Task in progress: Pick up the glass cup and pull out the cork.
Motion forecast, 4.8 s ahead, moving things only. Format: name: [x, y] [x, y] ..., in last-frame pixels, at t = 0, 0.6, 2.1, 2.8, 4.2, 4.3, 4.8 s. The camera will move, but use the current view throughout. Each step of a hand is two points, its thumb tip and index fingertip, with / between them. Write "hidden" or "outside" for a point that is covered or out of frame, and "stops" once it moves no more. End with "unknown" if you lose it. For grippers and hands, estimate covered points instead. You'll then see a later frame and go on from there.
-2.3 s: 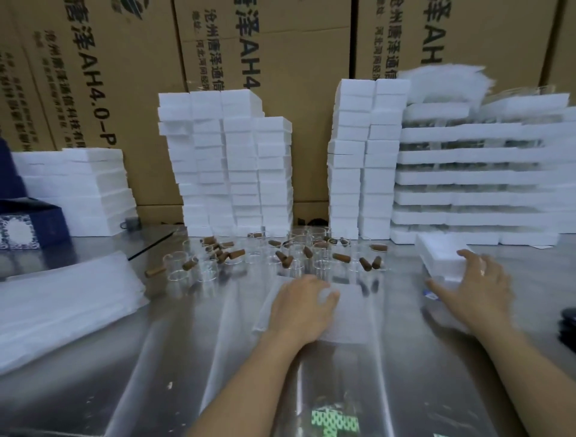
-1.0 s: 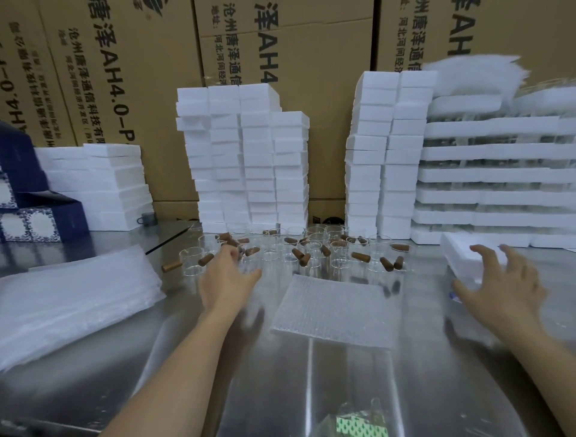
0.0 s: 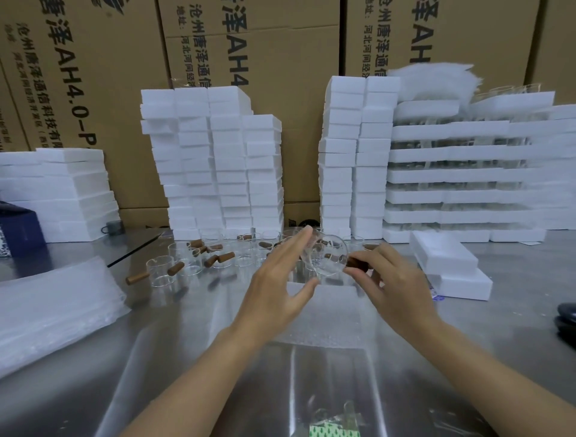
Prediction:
glass cup with wooden handle: [328, 255] [319, 251] [319, 264] [325, 268] [321, 269] [321, 271] [319, 279]
left hand: [316, 279]/[307, 226] [318, 284]/[303, 227] [325, 286]/[308, 241] [327, 287]/[315, 245] [327, 291]/[313, 253] [328, 290]/[314, 253] [334, 300]/[319, 255]
right hand: [350, 267]/[354, 256] [343, 266]/[346, 258] [325, 290]/[338, 242] [329, 290]/[334, 250] [331, 293]/[337, 245] [330, 293]/[334, 255] [328, 296]/[327, 257]

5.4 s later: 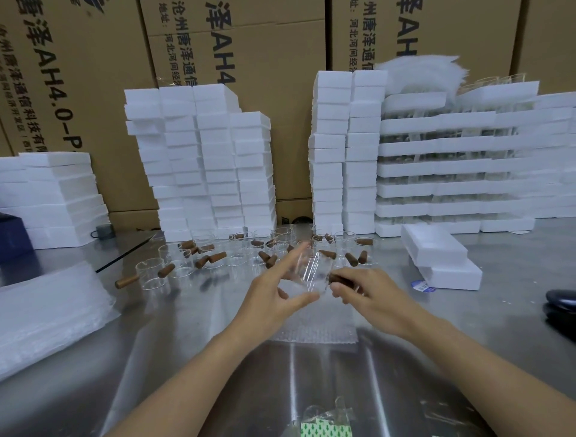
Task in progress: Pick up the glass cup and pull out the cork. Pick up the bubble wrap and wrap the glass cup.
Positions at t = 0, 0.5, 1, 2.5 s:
bubble wrap bag: [311, 318] [281, 309] [267, 310] [302, 305]
glass cup with wooden handle: [311, 268] [358, 235] [324, 269] [310, 292]
left hand: [320, 292]/[305, 240] [295, 307]/[301, 285] [295, 290]/[294, 298] [313, 271]/[317, 279]
right hand: [333, 283]/[333, 290] [365, 253]/[361, 261] [344, 272]/[343, 280] [326, 296]/[329, 296]

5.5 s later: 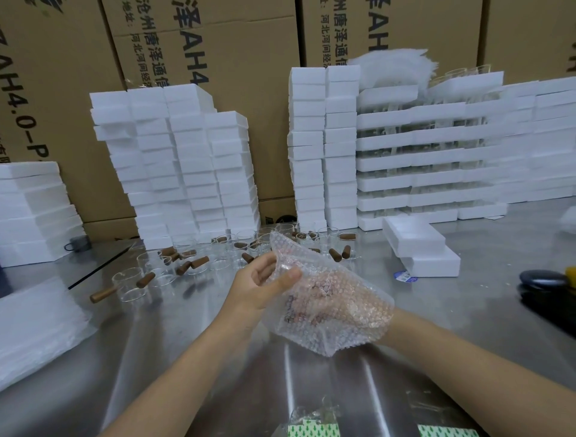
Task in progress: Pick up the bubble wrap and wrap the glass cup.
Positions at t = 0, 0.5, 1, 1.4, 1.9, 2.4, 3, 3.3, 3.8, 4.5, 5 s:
bubble wrap bag: [326, 297] [326, 292] [307, 277] [289, 270] [297, 279] [288, 275] [285, 284] [290, 274] [287, 267] [291, 282] [284, 271]
glass cup with wooden handle: hidden hidden [285, 289] [270, 278] [287, 287] [282, 282] [279, 289] [285, 277] [288, 272] [290, 278] [279, 272]
left hand: [300, 273]/[297, 248] [296, 276]/[287, 250] [279, 257]/[273, 251] [261, 251]/[273, 252] [288, 270]/[290, 272] [274, 252]/[292, 276] [282, 259]/[299, 276] [278, 255]/[290, 262] [298, 283]/[287, 249] [292, 265]/[286, 247] [280, 257]/[280, 262]

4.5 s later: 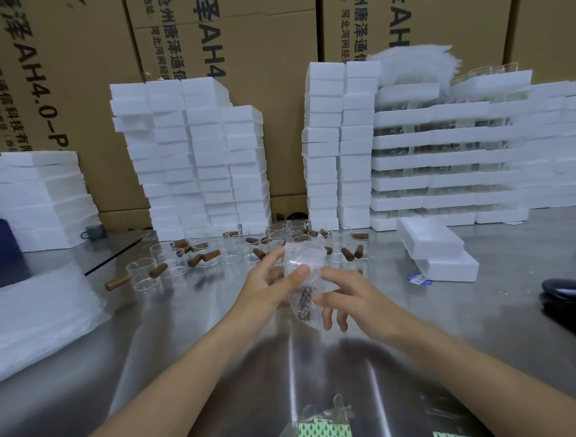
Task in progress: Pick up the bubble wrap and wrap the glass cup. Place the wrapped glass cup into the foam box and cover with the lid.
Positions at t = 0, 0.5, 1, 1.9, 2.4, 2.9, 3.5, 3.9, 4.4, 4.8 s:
white foam box tray: [430, 237] [430, 237] [430, 237] [430, 237] [426, 224] [321, 292] [316, 302] stops
bubble wrap bag: [305, 279] [297, 268] [300, 287] [313, 278] [270, 265] [255, 256] [306, 272] [301, 279] stops
glass cup with wooden handle: [304, 275] [293, 269] [295, 289] [306, 281] [267, 271] [252, 262] [298, 274] [293, 280] stops
left hand: [307, 262]/[300, 243] [294, 253]/[293, 259] [310, 267]/[318, 273] [333, 276]/[322, 262] [272, 254]/[279, 256] [253, 243]/[247, 246] [323, 279]/[306, 258] [312, 270]/[305, 260] [290, 261]/[296, 256] [282, 256]/[286, 255]
right hand: [312, 293]/[301, 288] [312, 280]/[314, 251] [316, 287]/[306, 267] [341, 292]/[333, 266] [415, 253]/[426, 234] [342, 296]/[364, 297] [334, 302]/[354, 300] [333, 300]/[346, 293] [333, 298]/[324, 273] [333, 298]/[329, 276]

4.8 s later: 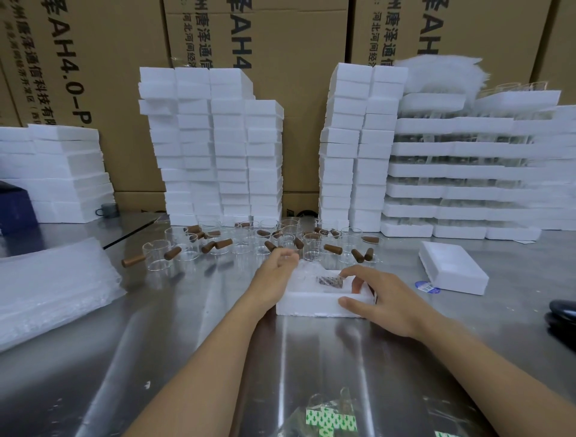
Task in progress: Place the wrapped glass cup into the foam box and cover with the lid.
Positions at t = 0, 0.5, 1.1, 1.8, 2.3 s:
white foam box lid: [454, 268] [454, 268] [454, 268] [365, 226] [328, 225]
left hand: [295, 251]/[298, 251] [292, 257]/[279, 270] [323, 267]/[310, 253] [313, 258]/[291, 215] [295, 237]/[284, 218]
right hand: [343, 296]/[340, 275] [343, 296]/[339, 272] [399, 268]/[404, 249] [384, 264]/[379, 233] [365, 257]/[376, 213]

